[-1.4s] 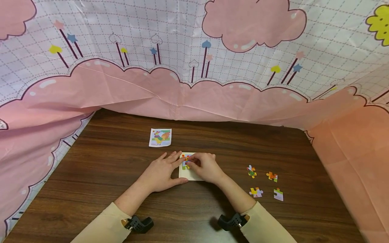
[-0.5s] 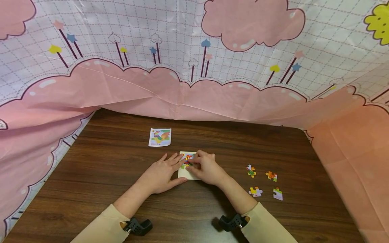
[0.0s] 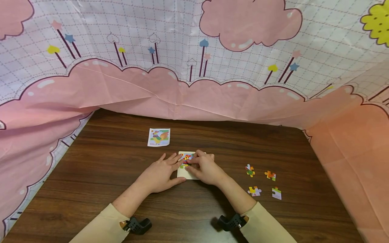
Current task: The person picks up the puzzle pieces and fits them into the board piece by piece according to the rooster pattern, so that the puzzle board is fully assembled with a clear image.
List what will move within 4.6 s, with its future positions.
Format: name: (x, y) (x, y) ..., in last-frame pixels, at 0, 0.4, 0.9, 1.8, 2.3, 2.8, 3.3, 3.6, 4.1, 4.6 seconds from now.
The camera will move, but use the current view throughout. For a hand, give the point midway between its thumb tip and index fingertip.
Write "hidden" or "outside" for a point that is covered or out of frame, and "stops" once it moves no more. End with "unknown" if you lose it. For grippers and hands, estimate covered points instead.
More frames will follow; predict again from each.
green and lilac puzzle piece: (250, 171) (250, 171) (250, 171) (250, 171) (250, 171) (251, 170) (250, 169) (251, 171) (249, 170) (245, 163)
right hand: (189, 164) (191, 164) (207, 164) (245, 162) (252, 167) (252, 171) (252, 170) (253, 170) (251, 169) (247, 163)

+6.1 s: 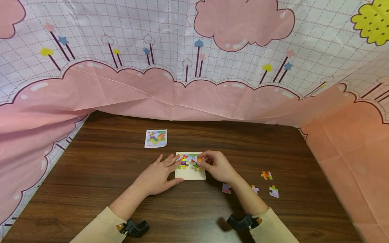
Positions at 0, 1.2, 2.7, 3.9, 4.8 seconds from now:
right hand: (200, 161) (193, 163) (193, 163) (244, 165) (270, 175)

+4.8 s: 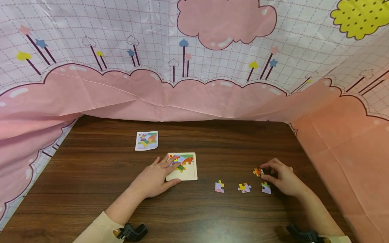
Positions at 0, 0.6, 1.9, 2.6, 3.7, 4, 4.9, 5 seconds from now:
orange puzzle piece: (258, 172) (259, 172) (246, 164) (218, 159) (187, 164) stops
right hand: (262, 172) (261, 172) (250, 164) (223, 160) (194, 165) stops

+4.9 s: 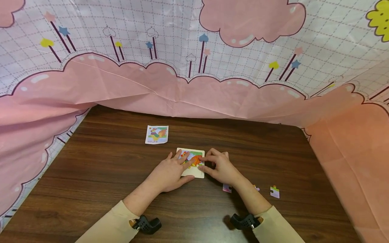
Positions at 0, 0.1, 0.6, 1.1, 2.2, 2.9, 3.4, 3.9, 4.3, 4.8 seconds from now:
lilac and pink corner puzzle piece: (227, 188) (227, 188) (227, 188) (227, 188) (227, 188) (227, 186) (226, 187) (224, 186) (224, 183) (212, 173)
right hand: (202, 163) (202, 163) (202, 162) (201, 162) (207, 162) (229, 182) (229, 188) (226, 186) (227, 184) (215, 172)

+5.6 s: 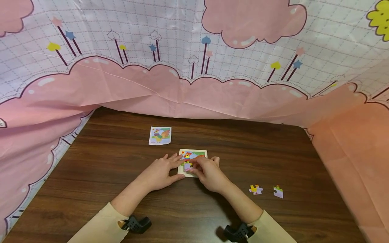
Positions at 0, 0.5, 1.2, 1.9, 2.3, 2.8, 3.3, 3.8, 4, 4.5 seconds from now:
yellow and lilac puzzle piece: (256, 190) (256, 190) (256, 190) (256, 190) (256, 190) (256, 190) (256, 190) (257, 190) (256, 188) (254, 181)
right hand: (192, 167) (188, 168) (188, 168) (188, 167) (188, 168) (216, 171) (248, 182) (258, 190) (257, 189) (253, 184)

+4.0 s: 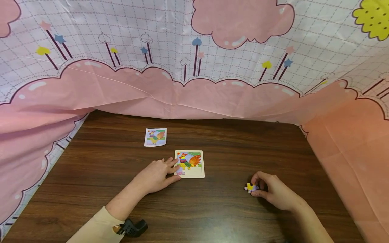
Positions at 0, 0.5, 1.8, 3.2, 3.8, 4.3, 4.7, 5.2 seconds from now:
yellow and lilac puzzle piece: (251, 188) (249, 181) (218, 176) (188, 169) stops
right hand: (252, 188) (249, 184) (219, 177) (192, 171) stops

